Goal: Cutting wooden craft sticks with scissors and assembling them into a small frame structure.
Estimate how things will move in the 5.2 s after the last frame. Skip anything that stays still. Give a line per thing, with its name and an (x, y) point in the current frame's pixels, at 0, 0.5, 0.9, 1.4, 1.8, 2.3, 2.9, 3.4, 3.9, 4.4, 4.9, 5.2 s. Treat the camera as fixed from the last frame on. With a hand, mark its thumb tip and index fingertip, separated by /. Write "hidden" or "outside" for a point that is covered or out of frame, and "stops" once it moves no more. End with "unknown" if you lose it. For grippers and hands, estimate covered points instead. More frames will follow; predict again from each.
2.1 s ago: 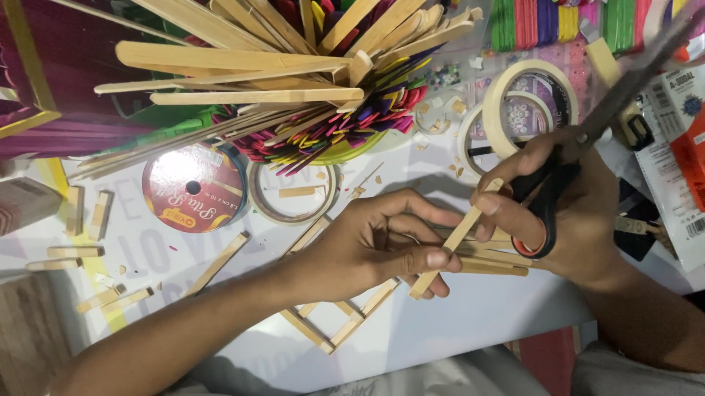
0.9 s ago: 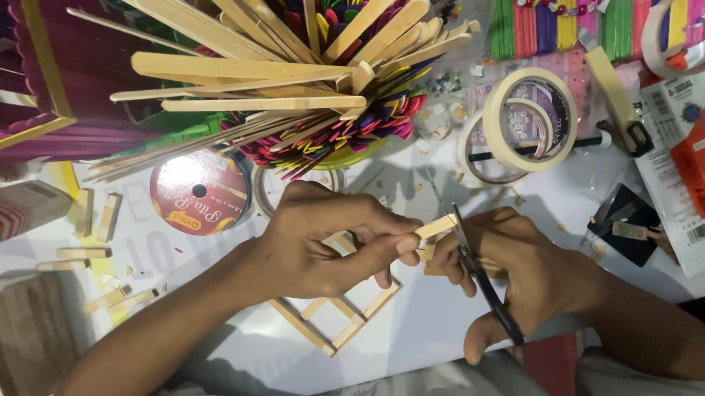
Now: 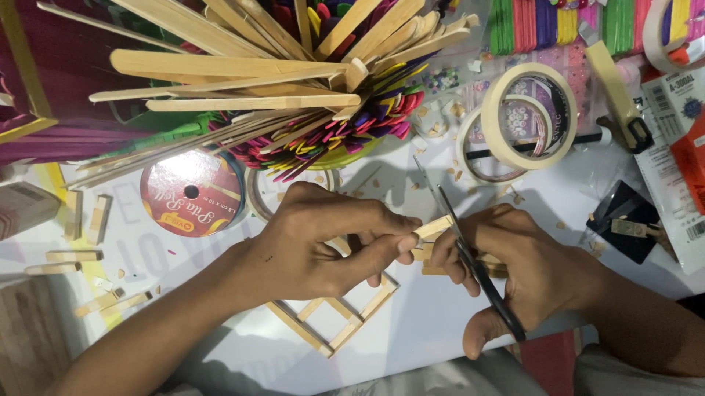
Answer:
black-handled scissors: (463, 247) (461, 247) (460, 246) (456, 243) (454, 240) (527, 220) (444, 217) (545, 188) (518, 181) (483, 216) (456, 216) (451, 212)
plain wooden craft stick: (422, 232) (422, 231) (424, 231) (420, 231) (420, 232) (422, 240) (387, 219) (393, 219) (353, 227) hidden hidden hidden
plain wooden craft stick: hidden hidden hidden hidden hidden hidden hidden (492, 257) (450, 270) (415, 232) (414, 210) (415, 199)
left hand: (406, 241)/(413, 244) (408, 240)/(415, 240) (407, 242)/(418, 242) (405, 238)/(409, 241) (404, 238)/(408, 244) (410, 247)/(411, 243) (380, 224)/(382, 205) (357, 220)/(360, 228) (448, 301)/(442, 278) (401, 239)/(415, 231) (405, 219)/(434, 189) (397, 211)/(429, 179)
right hand: (472, 359)/(438, 261) (469, 356)/(439, 259) (470, 358)/(441, 260) (465, 352)/(443, 268) (457, 347)/(440, 269) (469, 301)/(471, 244) (449, 234)/(460, 222) (491, 243)/(492, 227) (465, 253)/(483, 233) (438, 300)/(452, 259) (442, 327)/(451, 257) (440, 326)/(452, 257)

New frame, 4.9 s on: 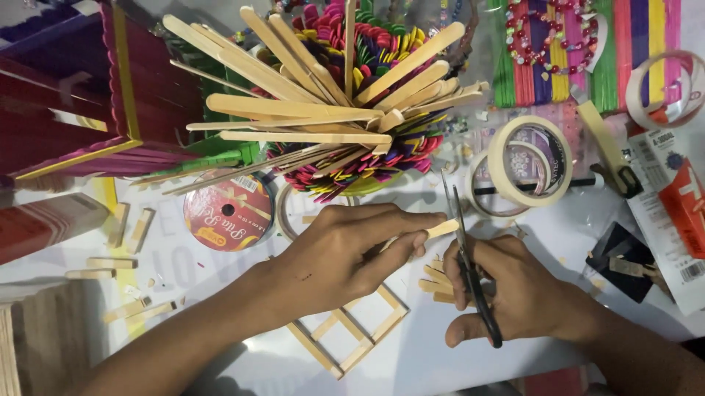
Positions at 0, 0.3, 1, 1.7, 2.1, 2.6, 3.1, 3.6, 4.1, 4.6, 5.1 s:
black-handled scissors: (463, 244) (458, 241) (457, 245) (452, 251) (452, 251) (450, 251) (452, 256) (456, 267) (456, 267) (461, 278) (492, 264)
plain wooden craft stick: (427, 234) (429, 225) (431, 227) (432, 229) (432, 231) (432, 232) (433, 237) (439, 251) (439, 255) (446, 265) (441, 256)
left hand: (420, 241)/(445, 217) (413, 234)/(441, 208) (414, 237)/(439, 213) (411, 237)/(440, 216) (411, 239)/(444, 220) (413, 239)/(441, 220) (417, 245)/(443, 223) (415, 256)/(447, 236) (416, 260)/(448, 239) (424, 270)/(456, 255) (419, 261)/(451, 241)
right hand: (449, 347)/(457, 283) (447, 346)/(458, 283) (447, 344)/(458, 282) (440, 350)/(453, 285) (436, 350)/(452, 285) (437, 349)/(453, 284) (439, 355)/(451, 289) (444, 370)/(460, 306) (438, 368)/(457, 302) (453, 377)/(452, 302) (474, 372)/(451, 292)

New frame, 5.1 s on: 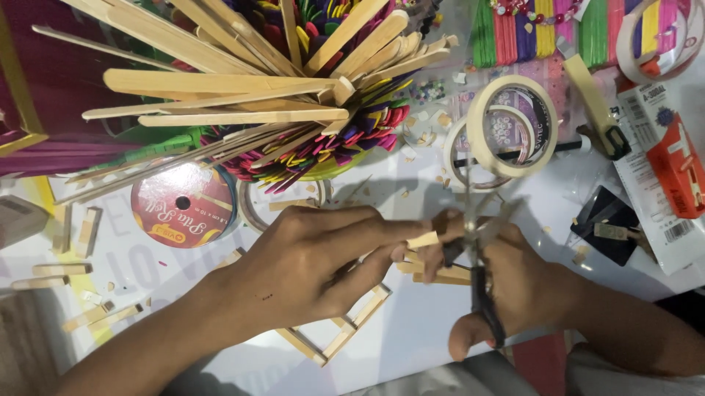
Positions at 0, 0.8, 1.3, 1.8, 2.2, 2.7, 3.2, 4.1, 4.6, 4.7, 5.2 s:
black-handled scissors: (474, 242) (495, 205) (536, 193) (565, 190) (512, 192) (531, 192) (528, 206) (535, 215) (514, 123) (518, 134) (545, 136)
plain wooden craft stick: (415, 242) (379, 233) (385, 234) (405, 219) (422, 246) (417, 255) (422, 262) (414, 277) (412, 219) (415, 223) (433, 214)
plain wooden craft stick: hidden (442, 247) (436, 234) (437, 256) (424, 247) (419, 258) (424, 264) (414, 280) (413, 220) (416, 224) (435, 216)
left hand: (392, 248)/(426, 225) (368, 246)/(357, 226) (405, 251)/(392, 229) (399, 226)/(421, 238) (411, 255)/(408, 278) (427, 260)/(434, 279) (423, 272)/(434, 296) (417, 277)/(449, 294) (417, 222)/(411, 254) (420, 221)/(412, 249) (426, 224)/(439, 244)
right hand: (457, 357)/(432, 273) (446, 268)/(439, 219) (457, 238)/(472, 219) (489, 256)/(497, 220) (446, 243)/(458, 219) (451, 231)/(462, 210) (448, 244)/(457, 223) (453, 258)/(466, 240) (434, 190)/(450, 173) (438, 196)/(455, 177) (463, 197)/(473, 178)

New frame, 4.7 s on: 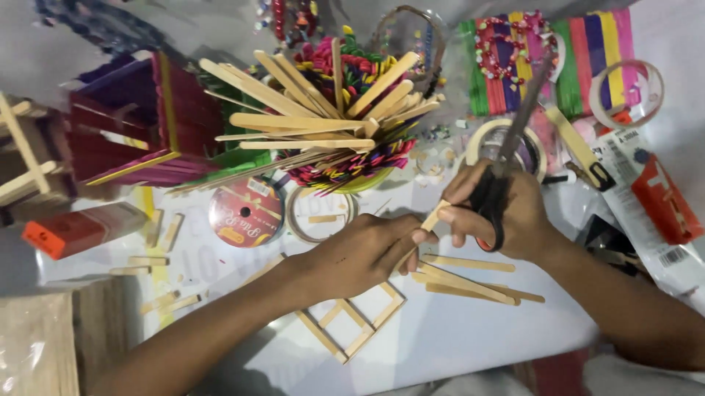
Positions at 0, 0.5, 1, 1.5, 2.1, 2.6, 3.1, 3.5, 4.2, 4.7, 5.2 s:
black-handled scissors: (501, 167) (522, 169) (506, 214) (477, 227) (480, 232) (456, 243) (454, 238) (451, 238) (448, 240) (446, 252) (442, 256)
plain wooden craft stick: (422, 232) (437, 227) (422, 239) (417, 224) (416, 221) (415, 227) (415, 226) (414, 223) (413, 225) (415, 239) (413, 240)
plain wooden craft stick: (423, 233) (439, 228) (422, 240) (417, 224) (416, 221) (415, 227) (414, 226) (414, 223) (413, 225) (415, 239) (413, 240)
left hand: (424, 226)/(419, 251) (430, 232)/(442, 250) (415, 238)/(422, 226) (420, 218)/(433, 228) (416, 224)/(422, 248) (411, 225)/(419, 248) (404, 227)/(433, 229) (402, 224)/(430, 228) (402, 228)/(430, 232) (413, 245)/(434, 264) (410, 246)/(422, 260)
right hand: (442, 214)/(454, 199) (462, 216)/(470, 201) (450, 265)/(458, 253) (423, 275)/(433, 267) (442, 277)/(449, 249) (445, 314)/(447, 271) (441, 300)/(446, 270) (439, 306)/(446, 269) (434, 307)/(448, 270) (442, 328)/(445, 270) (435, 338)/(439, 282)

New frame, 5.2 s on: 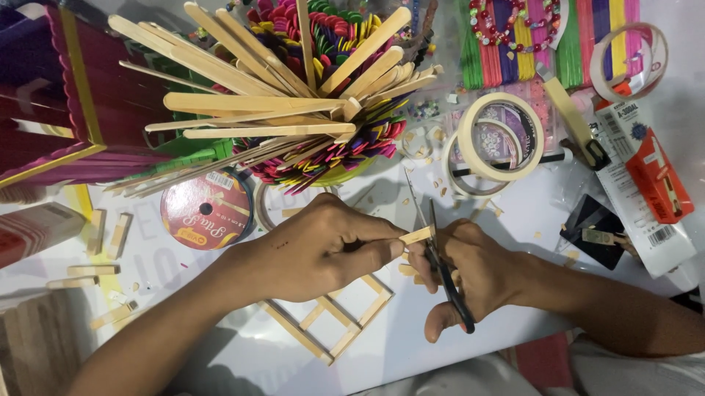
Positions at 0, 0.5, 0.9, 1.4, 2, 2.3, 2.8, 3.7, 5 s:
black-handled scissors: (434, 251) (432, 254) (437, 265) (440, 264) (490, 204) (494, 198) (453, 250) (413, 245) (546, 197)
plain wooden craft stick: (404, 240) (405, 248) (407, 257) (405, 257) (397, 245) (378, 231) hidden hidden hidden
plain wooden craft stick: (404, 240) (405, 248) (407, 257) (405, 257) (397, 245) (378, 231) hidden hidden hidden
left hand: (402, 248)/(414, 261) (401, 254)/(424, 276) (404, 266)/(428, 287) (400, 268)/(434, 281) (397, 260)/(400, 261) (362, 240)/(347, 250) (363, 236)/(355, 234) (361, 232)/(356, 228) (439, 277)/(443, 249)
right hand: (430, 342)/(431, 278) (422, 349)/(424, 274) (439, 359)/(431, 281) (427, 353)/(440, 291) (427, 251)/(434, 220) (477, 273)/(464, 156) (413, 271)/(433, 251) (409, 269)/(424, 252) (470, 242)/(483, 222)

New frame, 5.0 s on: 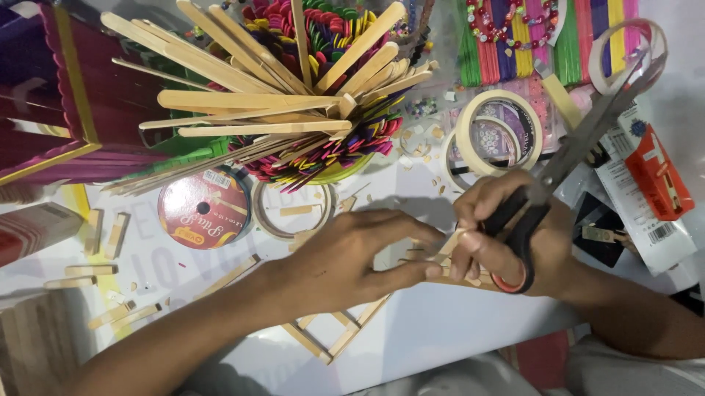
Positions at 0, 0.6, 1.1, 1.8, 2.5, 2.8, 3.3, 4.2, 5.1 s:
black-handled scissors: (542, 189) (483, 211) (440, 237) (436, 238) (436, 238) (440, 248) (439, 253) (508, 228) (493, 224)
plain wooden craft stick: (448, 246) (399, 226) (402, 220) (404, 220) (403, 220) (403, 234) (403, 240) (416, 248) (379, 221)
left hand: (435, 270)/(439, 242) (402, 229)/(421, 209) (398, 227)/(422, 208) (397, 225)/(422, 211) (394, 224)/(417, 215) (403, 235)/(425, 249) (399, 243)/(416, 248) (417, 254)/(420, 229) (363, 217)/(361, 213)
right hand: (467, 235)/(479, 215) (432, 272)/(444, 228) (423, 325)/(437, 272) (420, 320)/(432, 274) (415, 321)/(433, 270) (426, 335)/(431, 272) (427, 342)/(441, 276) (432, 264)/(451, 237) (428, 246)/(448, 234)

